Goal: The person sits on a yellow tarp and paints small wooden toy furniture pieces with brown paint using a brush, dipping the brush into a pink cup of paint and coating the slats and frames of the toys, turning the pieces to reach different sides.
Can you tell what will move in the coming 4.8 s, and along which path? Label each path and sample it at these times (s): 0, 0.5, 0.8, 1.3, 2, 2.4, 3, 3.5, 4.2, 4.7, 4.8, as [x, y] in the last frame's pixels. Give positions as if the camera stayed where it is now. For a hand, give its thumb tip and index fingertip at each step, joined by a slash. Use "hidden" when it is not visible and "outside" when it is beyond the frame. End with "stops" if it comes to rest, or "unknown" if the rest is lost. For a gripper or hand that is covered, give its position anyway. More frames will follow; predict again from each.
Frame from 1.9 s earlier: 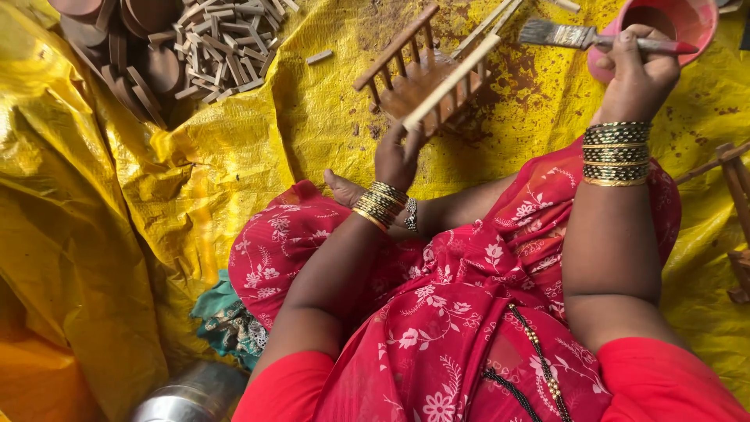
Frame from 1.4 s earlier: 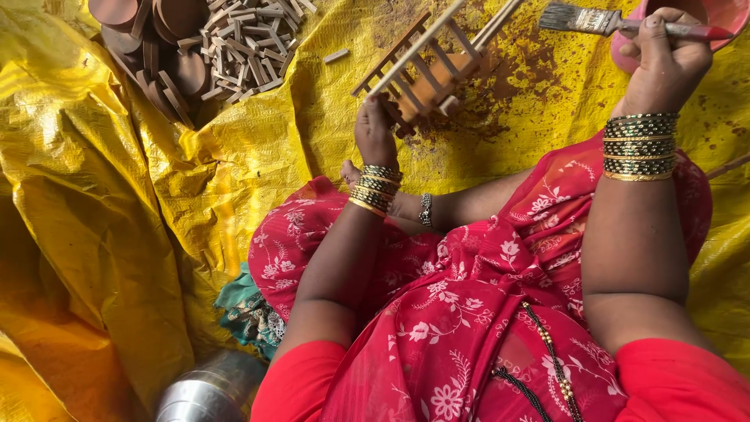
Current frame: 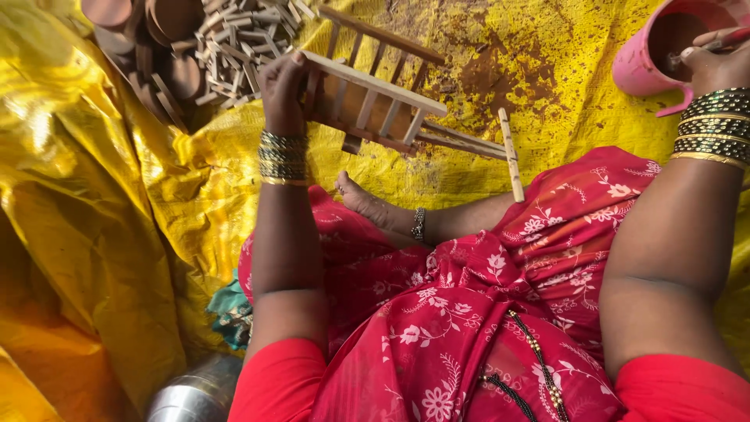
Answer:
wooden toy cart with slatted sides: [369, 94] [386, 36] [465, 77] [514, 84] [510, 64] [515, 69] [510, 72] [511, 69] [513, 69] [511, 79] [510, 79]
paintbrush with red-tipped handle: [707, 48] [702, 44] [703, 44] [704, 41] [702, 33] [702, 42] [747, 50] outside outside outside outside
left hand: [294, 57]/[308, 67] outside [552, 14]/[517, 10] [590, 22]/[550, 25] [511, 52]/[508, 27] [523, 77]/[523, 43] [523, 72]/[519, 42] [522, 71]/[516, 43] [519, 69]/[515, 43] stops
right hand: [682, 48]/[694, 36] [681, 47]/[702, 40] [686, 53]/[697, 49] [693, 50]/[702, 46] [693, 41]/[706, 28] [680, 49]/[693, 33] [746, 35]/outside outside outside outside outside

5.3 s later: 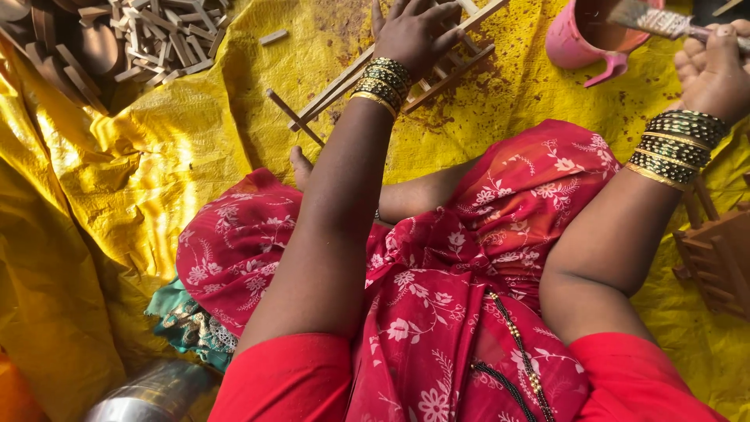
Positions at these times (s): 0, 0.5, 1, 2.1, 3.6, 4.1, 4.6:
wooden toy cart with slatted sides: [450, 49] [445, 46] [443, 50] [436, 47] [430, 51] stops
paintbrush with red-tipped handle: [686, 28] [501, 43] [489, 44] [475, 60] [464, 64] [437, 86] [421, 97]
left hand: [460, 29]/[453, 3] [458, 30]/[449, 5] [464, 28]/[451, 15] stops
right hand: [725, 15]/[729, 14] [506, 31]/[507, 34] [489, 33]/[491, 35] [471, 52]/[472, 56] [452, 63]/[456, 62] [429, 87]/[432, 85] [410, 101]/[415, 92]

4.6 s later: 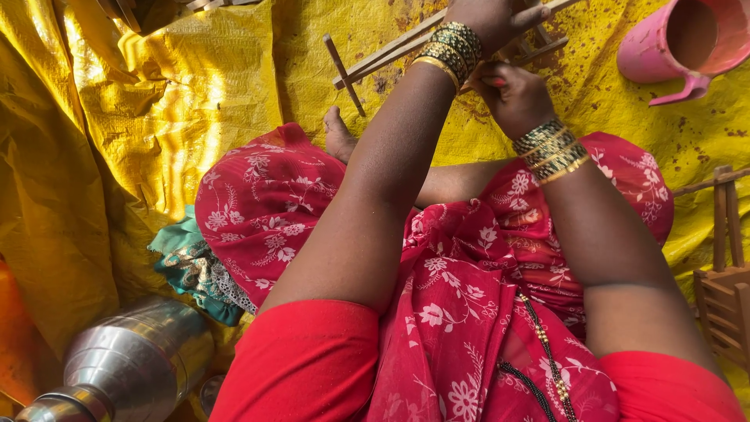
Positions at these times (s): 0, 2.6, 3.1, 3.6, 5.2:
paintbrush with red-tipped handle: [485, 80] [551, 53] [556, 50] [559, 52] [589, 19]
right hand: [473, 83]/[480, 74] [547, 59]/[546, 50] [553, 56]/[551, 48] [558, 59]/[557, 52] outside/[611, 1]

